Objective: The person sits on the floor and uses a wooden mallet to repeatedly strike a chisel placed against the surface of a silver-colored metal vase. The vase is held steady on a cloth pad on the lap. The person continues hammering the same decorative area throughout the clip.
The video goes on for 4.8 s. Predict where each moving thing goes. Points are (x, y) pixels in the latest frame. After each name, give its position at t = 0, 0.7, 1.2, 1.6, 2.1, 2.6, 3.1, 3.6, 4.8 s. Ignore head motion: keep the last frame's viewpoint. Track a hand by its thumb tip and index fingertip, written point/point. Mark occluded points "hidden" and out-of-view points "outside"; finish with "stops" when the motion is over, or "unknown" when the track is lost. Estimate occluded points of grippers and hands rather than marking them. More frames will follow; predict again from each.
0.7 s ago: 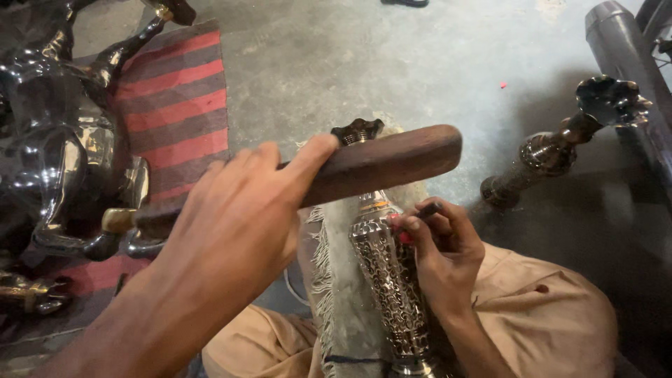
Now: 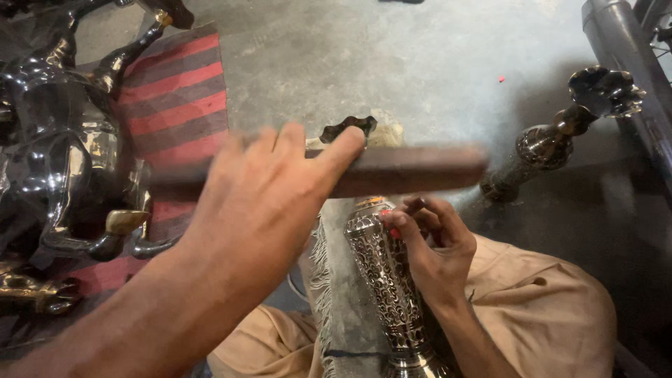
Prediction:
dark wooden mallet stick: (313, 174) (282, 173) (308, 167) (314, 165) (328, 158) (232, 151) (295, 206) (302, 187) (290, 195)
small metal chisel: (410, 209) (406, 213) (406, 209) (407, 209) (412, 208) (420, 199) (405, 220) (406, 219) hidden
left hand: (291, 196)/(347, 135) (290, 179)/(331, 145) (293, 178)/(334, 130) (296, 176)/(340, 126) (297, 188)/(341, 121) (261, 171)/(309, 125) (275, 243)/(295, 174) (281, 210)/(321, 144) (277, 196)/(319, 163)
right hand: (402, 217)/(408, 202) (399, 218)/(403, 199) (400, 218)/(403, 199) (400, 218)/(403, 198) (405, 215)/(408, 200) (414, 204)/(412, 194) (397, 227)/(400, 207) stops

